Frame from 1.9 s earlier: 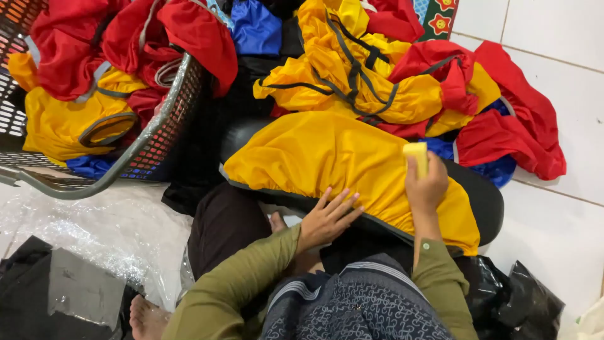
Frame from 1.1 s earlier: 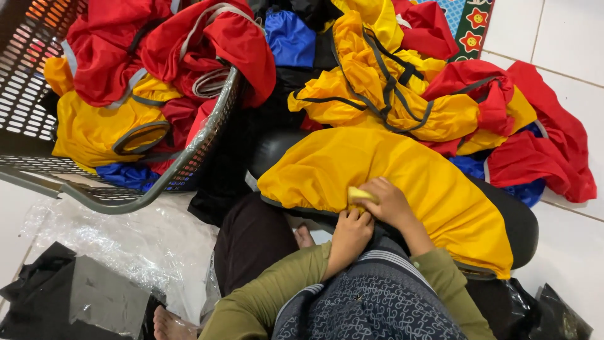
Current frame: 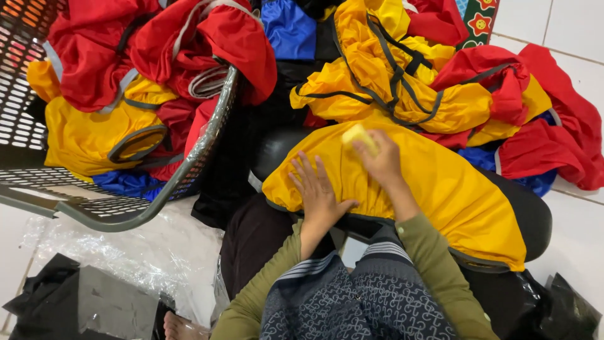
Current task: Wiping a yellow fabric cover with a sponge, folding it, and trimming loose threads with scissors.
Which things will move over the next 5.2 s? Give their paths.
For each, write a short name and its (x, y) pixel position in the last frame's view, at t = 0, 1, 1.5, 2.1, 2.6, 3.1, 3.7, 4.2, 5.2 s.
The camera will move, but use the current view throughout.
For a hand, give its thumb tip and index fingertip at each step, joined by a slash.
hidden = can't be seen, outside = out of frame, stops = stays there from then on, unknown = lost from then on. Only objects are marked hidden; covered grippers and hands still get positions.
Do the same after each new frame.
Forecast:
yellow fabric cover with gray trim: (396, 184) (400, 183) (398, 184) (403, 185) (460, 228) (549, 199) (420, 197) (402, 183) (394, 180)
yellow sponge: (360, 138) (324, 128) (300, 144) (348, 229) (354, 226) outside (570, 300) (569, 241) (511, 182)
left hand: (355, 202)/(316, 155) (341, 210)/(307, 154) (287, 187)/(275, 196) (293, 214)/(258, 200) (356, 304)/(319, 281) (317, 208)/(319, 178) (373, 236)/(399, 209) (437, 259)/(464, 242) (440, 250)/(457, 233)
right hand: (350, 144)/(361, 136) (317, 134)/(328, 126) (294, 152)/(304, 144) (343, 235)/(353, 228) (348, 231)/(359, 222) outside (569, 297)/(578, 299) (554, 237)/(568, 248) (495, 182)/(512, 184)

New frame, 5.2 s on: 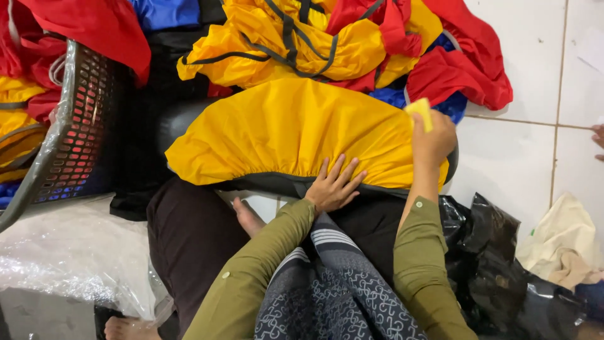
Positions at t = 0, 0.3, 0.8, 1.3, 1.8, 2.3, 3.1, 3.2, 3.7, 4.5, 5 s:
yellow fabric cover with gray trim: (304, 132) (308, 132) (311, 134) (310, 138) (300, 140) (300, 147) (303, 142) (305, 144) (314, 145) (303, 148) (312, 146)
yellow sponge: (420, 113) (336, 160) (352, 143) (381, 117) (344, 81) (290, 90) (253, 159) (242, 162) (217, 174) (200, 138) (271, 205)
left hand: (360, 191)/(369, 172) (352, 187)/(349, 176) (356, 189)/(349, 181) (340, 197)/(344, 184) (304, 203)/(314, 182) (293, 204)/(314, 180) (285, 198)/(295, 171) (285, 196)/(292, 170) (291, 198)/(303, 177) (290, 212)/(285, 175) (206, 176)/(179, 160)
right hand: (407, 117)/(422, 115) (336, 160)/(342, 148) (349, 147)/(363, 138) (373, 124)/(387, 114) (335, 92)/(344, 82) (290, 96)/(293, 86) (250, 158)/(246, 146) (242, 160)/(237, 152) (219, 172)/(213, 164) (204, 148)/(208, 135) (279, 201)/(282, 194)

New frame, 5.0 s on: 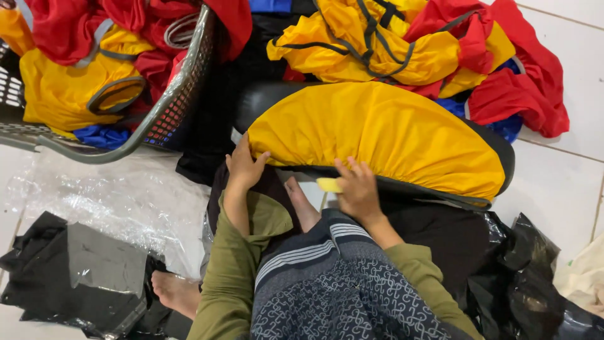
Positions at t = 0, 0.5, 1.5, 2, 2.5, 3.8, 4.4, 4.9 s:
yellow fabric cover with gray trim: (376, 137) (416, 136) (405, 136) (405, 134) (402, 136) (369, 125) (372, 125) (376, 125)
yellow sponge: (329, 185) (346, 178) (330, 78) (340, 92) (496, 198) (449, 115) (459, 120) (457, 146)
left hand: (269, 150)/(245, 132) (347, 128)/(341, 106) (367, 166)/(364, 151) (364, 164)/(362, 153) (386, 174)/(400, 158) (395, 182)/(405, 164) stops
right hand: (337, 182)/(341, 176) (345, 179)/(350, 174) (329, 84)/(333, 78) (343, 98)/(351, 96) (469, 193)/(499, 201) (440, 120)/(451, 121) (446, 123)/(457, 127) (456, 142)/(463, 148)

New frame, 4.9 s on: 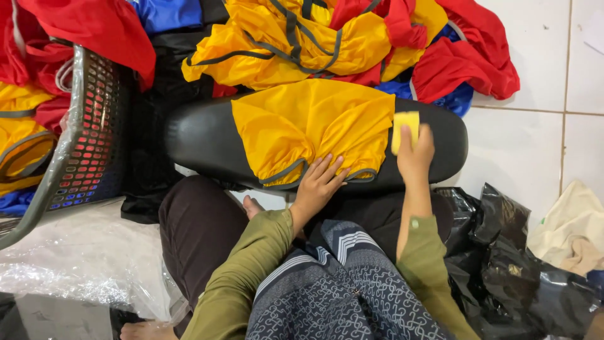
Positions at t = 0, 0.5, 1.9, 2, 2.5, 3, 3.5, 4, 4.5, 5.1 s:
yellow fabric cover with gray trim: (313, 128) (315, 132) (290, 132) (293, 137) (296, 138) (311, 137) (296, 121) (293, 133) (294, 135) (298, 129)
yellow sponge: (405, 130) (341, 182) (299, 145) (309, 106) (309, 121) (366, 165) (275, 160) (325, 82) (325, 73) (353, 109)
left hand: (348, 180)/(351, 168) (354, 191)/(338, 166) (337, 189)/(315, 164) (337, 189)/(315, 164) (339, 192)/(320, 167) (317, 194)/(299, 170) (270, 172)/(255, 154) (271, 170)/(249, 153) (278, 169)/(250, 155) (281, 171)/(267, 162)
right hand: (401, 127)/(412, 131) (342, 178)/(348, 179) (302, 148)/(315, 139) (314, 113)/(327, 108) (310, 126)/(324, 123) (375, 161)/(373, 152) (276, 164)/(288, 163) (316, 89)/(332, 96) (314, 79)/(331, 86) (350, 108)/(362, 122)

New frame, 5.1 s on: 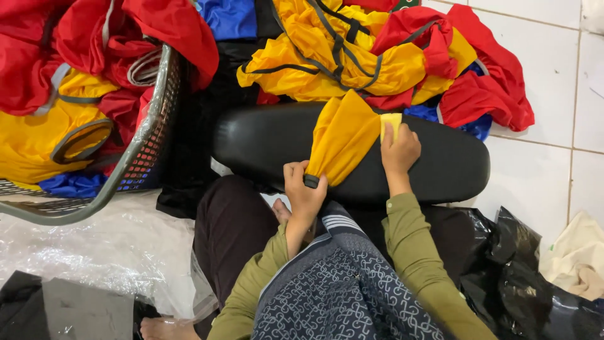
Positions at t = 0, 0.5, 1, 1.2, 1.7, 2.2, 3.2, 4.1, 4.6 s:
yellow fabric cover with gray trim: (343, 138) (354, 142) (352, 141) (352, 140) (353, 141) (353, 151) (343, 168) (349, 183) (382, 232)
yellow sponge: (391, 126) (383, 162) (350, 136) (334, 128) (370, 138) (423, 150) stops
left hand: (322, 175)/(311, 166) (343, 187)/(350, 179) (344, 189)/(350, 179) (344, 190)/(350, 179) (345, 191)/(350, 182) (354, 211)/(356, 164) (342, 179)/(325, 156) (344, 183)/(339, 157) (389, 275)/(398, 275)
right hand: (387, 125)/(396, 138) (383, 165)/(389, 161) (351, 138)/(363, 136) (334, 133)/(347, 133) (365, 146)/(378, 151) (361, 212)/(352, 187) (338, 176)/(341, 150) (351, 182)/(340, 151) (397, 224)/(386, 213)

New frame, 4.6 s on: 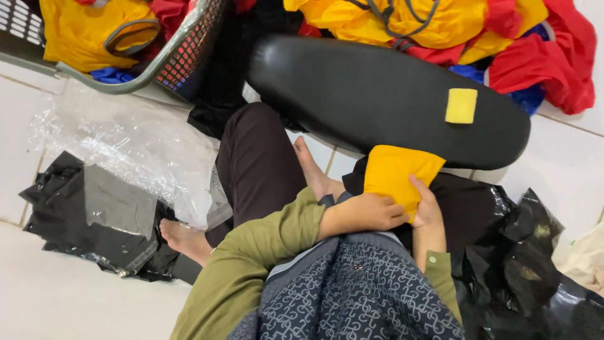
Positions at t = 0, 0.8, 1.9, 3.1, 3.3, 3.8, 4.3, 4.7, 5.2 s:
yellow fabric cover with gray trim: (398, 178) (396, 175) (392, 182) (411, 139) (409, 134) (389, 136) (414, 131) (389, 131) (385, 102)
clear plastic bag: hidden (219, 198) (371, 80) (366, 62) (352, 65) (378, 66) (415, 67) (370, 74) (370, 57)
left hand: (397, 213)/(405, 214) (220, 199)/(216, 173) (370, 122)/(367, 125) (364, 137)/(394, 113) (366, 143)/(398, 116) (377, 135)/(400, 127) (378, 125)/(384, 121) (384, 133)/(394, 105) (393, 150)/(406, 115)
right hand: (414, 175)/(406, 165) (410, 173)/(403, 162) (406, 175)/(402, 167) (422, 132)/(422, 134) (405, 134)/(424, 134) (390, 142)/(404, 127) (429, 130)/(426, 125) (392, 129)/(400, 127) (395, 124)/(406, 111)

